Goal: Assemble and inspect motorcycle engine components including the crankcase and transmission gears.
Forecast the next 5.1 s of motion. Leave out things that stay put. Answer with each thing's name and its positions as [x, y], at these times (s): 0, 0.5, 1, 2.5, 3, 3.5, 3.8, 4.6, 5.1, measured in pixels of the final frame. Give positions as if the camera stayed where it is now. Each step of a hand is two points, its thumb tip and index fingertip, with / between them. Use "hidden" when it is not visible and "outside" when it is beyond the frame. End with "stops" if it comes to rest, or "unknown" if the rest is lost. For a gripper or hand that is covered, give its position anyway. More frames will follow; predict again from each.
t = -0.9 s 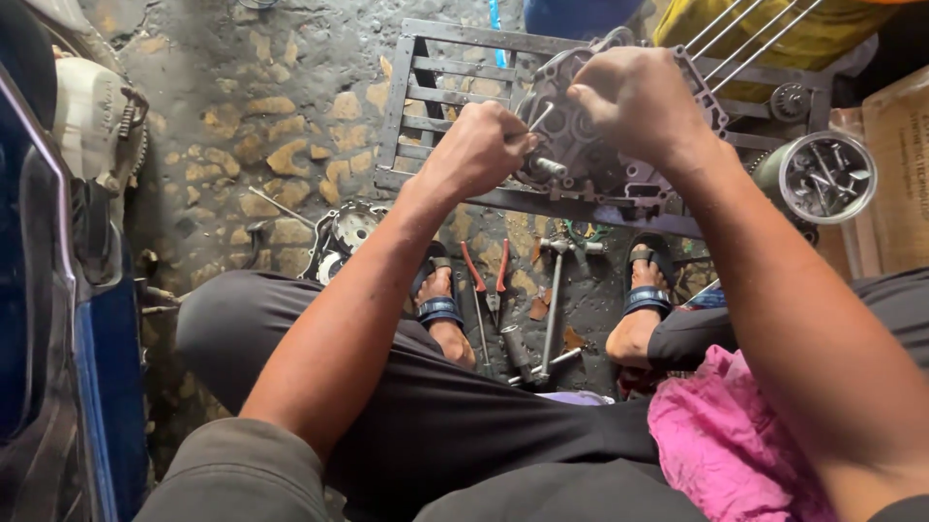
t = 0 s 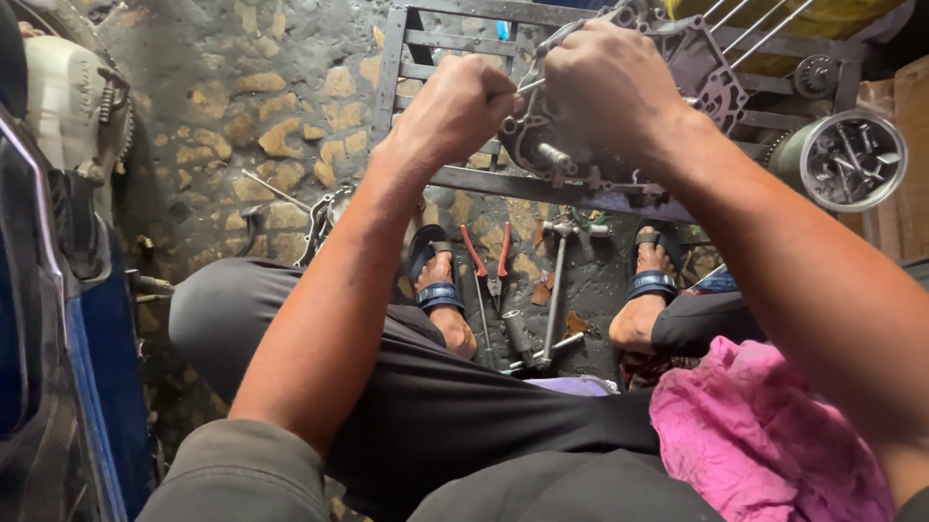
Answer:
grey metal engine crankcase with long studs: [627, 110] [627, 110] [627, 110] [621, 102] [611, 103] [604, 122] [627, 107] [607, 120] [618, 126]
long silver bolt: [530, 87] [531, 85] [526, 84] hidden hidden hidden [510, 50] hidden hidden
left hand: [515, 102]/[506, 108] [523, 100]/[515, 112] [523, 82]/[521, 85] [507, 51]/[496, 65] [509, 52]/[500, 64] [519, 105]/[518, 76] [540, 56]/[538, 56] [521, 95]/[501, 72] [538, 115]/[517, 96]

